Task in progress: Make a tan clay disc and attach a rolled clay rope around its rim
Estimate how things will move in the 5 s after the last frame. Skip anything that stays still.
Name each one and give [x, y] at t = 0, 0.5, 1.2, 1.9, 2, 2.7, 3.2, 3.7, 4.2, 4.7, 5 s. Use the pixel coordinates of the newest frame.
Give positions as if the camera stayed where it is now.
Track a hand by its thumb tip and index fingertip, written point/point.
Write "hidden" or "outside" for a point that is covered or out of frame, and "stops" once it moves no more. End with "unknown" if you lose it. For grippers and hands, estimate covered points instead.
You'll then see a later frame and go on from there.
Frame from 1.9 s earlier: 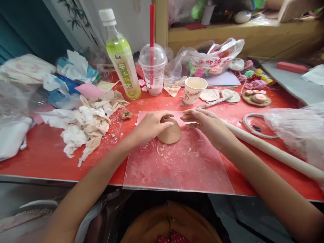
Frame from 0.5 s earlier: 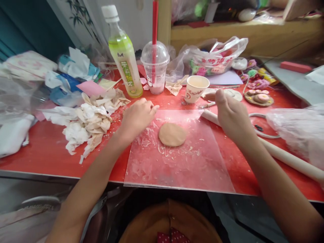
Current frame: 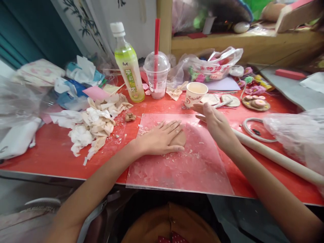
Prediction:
flat tan clay disc: [177, 137] [172, 138] [172, 138] [173, 136] [173, 136] [173, 138] [172, 137] [177, 127] [176, 130] stops
small brown clay lump: [130, 117] [140, 116] [155, 114] [162, 119] [163, 119] [148, 110] stops
left hand: [186, 147]/[185, 124] [135, 119]/[132, 118] [155, 120]/[167, 118] [173, 146]/[172, 127] [173, 147]/[173, 127] [163, 128]/[167, 128] [174, 130]/[175, 129] [176, 122]/[176, 121] [175, 122]/[170, 126] [175, 115]/[173, 124] [177, 119]/[172, 125]
right hand: [208, 103]/[191, 105] [204, 105]/[189, 107] [173, 141]/[170, 116] [172, 145]/[179, 108] [173, 147]/[178, 112] [179, 130]/[172, 122] [195, 109]/[182, 113] [183, 124]/[175, 120] [182, 124]/[173, 120] [183, 124]/[176, 123] [183, 124]/[176, 123]

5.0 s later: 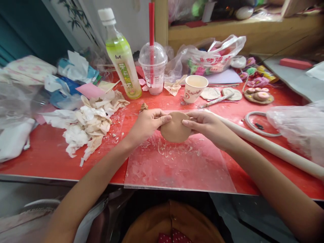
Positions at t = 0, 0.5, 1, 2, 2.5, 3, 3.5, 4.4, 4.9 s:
flat tan clay disc: [176, 127] [175, 128] [175, 126] [177, 133] [174, 130] [174, 131] [177, 129] [181, 137] [182, 138]
left hand: [175, 116]/[170, 121] [175, 120]/[169, 124] [175, 120]/[173, 121] [186, 150]/[187, 125] [163, 118]/[164, 112] [174, 125]/[176, 118] [171, 119]/[169, 114] [183, 141]/[186, 124] [196, 141]/[201, 123]
right hand: [182, 120]/[174, 120] [179, 123]/[173, 122] [180, 125]/[174, 124] [197, 102]/[197, 88] [182, 120]/[178, 107] [193, 106]/[181, 105] [184, 119]/[178, 124] [195, 105]/[195, 86] [223, 96]/[216, 66]

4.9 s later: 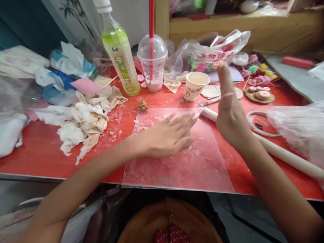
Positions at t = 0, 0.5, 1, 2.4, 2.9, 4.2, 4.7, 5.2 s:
flat tan clay disc: [182, 137] [182, 139] [182, 140] [179, 135] [180, 135] [173, 137] stops
small brown clay lump: [143, 105] [143, 105] [143, 105] [143, 105] [143, 105] [150, 109] [175, 122] [174, 127]
left hand: [196, 141]/[202, 122] [216, 134]/[217, 108] [200, 125]/[199, 105] [157, 114]/[163, 104] [179, 131]/[178, 127] [152, 111]/[155, 100] [176, 125]/[179, 114] [176, 124]/[172, 126]
right hand: [228, 94]/[221, 61] [323, 70]/[291, 24] [290, 78]/[270, 36] [180, 121]/[172, 116] [190, 110]/[182, 109] [187, 113]/[182, 106] [176, 124]/[166, 119] [174, 120]/[169, 135]

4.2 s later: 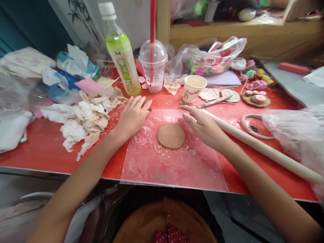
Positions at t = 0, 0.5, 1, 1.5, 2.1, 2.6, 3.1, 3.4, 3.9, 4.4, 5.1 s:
small brown clay lump: [149, 109] [171, 121] [170, 126] [169, 121] [159, 116] [149, 112] [154, 114] [157, 116] [160, 112] [149, 108] [147, 107]
left hand: [151, 111]/[154, 101] [172, 125]/[176, 115] [172, 124]/[169, 126] [173, 127]/[177, 109] [167, 122]/[174, 118] [155, 106]/[158, 113] unknown
right hand: [183, 114]/[179, 107] [172, 124]/[163, 118] [171, 119]/[166, 134] [175, 112]/[165, 126] [181, 109]/[157, 127] [192, 102]/[160, 117] [204, 97]/[173, 108] [201, 97]/[173, 108] [179, 112]/[169, 114] [189, 104]/[177, 109] [181, 116]/[175, 112]

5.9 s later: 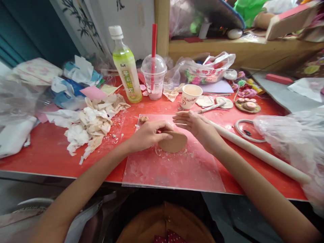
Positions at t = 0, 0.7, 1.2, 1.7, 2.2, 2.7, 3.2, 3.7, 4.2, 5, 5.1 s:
flat tan clay disc: [173, 141] [220, 104] [260, 113] [256, 108] [253, 103] [232, 106] [229, 108] [227, 110] stops
small brown clay lump: [144, 119] [144, 119] [144, 119] [144, 119] [144, 119] [144, 119] [144, 119] [144, 119] [149, 118] [160, 116] [157, 115]
left hand: [172, 135]/[175, 133] [164, 125]/[168, 116] [167, 130]/[171, 124] [216, 122]/[228, 125] [216, 119]/[222, 127] [222, 105]/[222, 98] [214, 110]/[221, 100] [212, 102]/[220, 102] [158, 110]/[156, 113] [162, 113]/[166, 118] [166, 114]/[165, 115]
right hand: [189, 109]/[175, 116] [232, 89]/[219, 89] [256, 103]/[248, 102] unknown

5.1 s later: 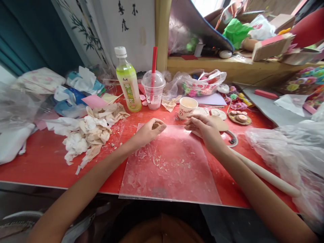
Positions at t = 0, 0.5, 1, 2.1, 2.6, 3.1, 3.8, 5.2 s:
small brown clay lump: [156, 126] [157, 130] [157, 133] hidden hidden hidden [164, 127] [165, 133]
white printed paper cup: [187, 108] [187, 108] [187, 108] [187, 108] [187, 108] [187, 108] [187, 108] [196, 116]
left hand: [165, 126]/[164, 126] [162, 126]/[160, 137] [161, 138]/[169, 126] [221, 149]/[219, 130] [201, 128]/[203, 110] unknown
right hand: [191, 118]/[189, 118] [194, 117]/[192, 116] [198, 114]/[201, 109] [175, 132]/[166, 130] unknown

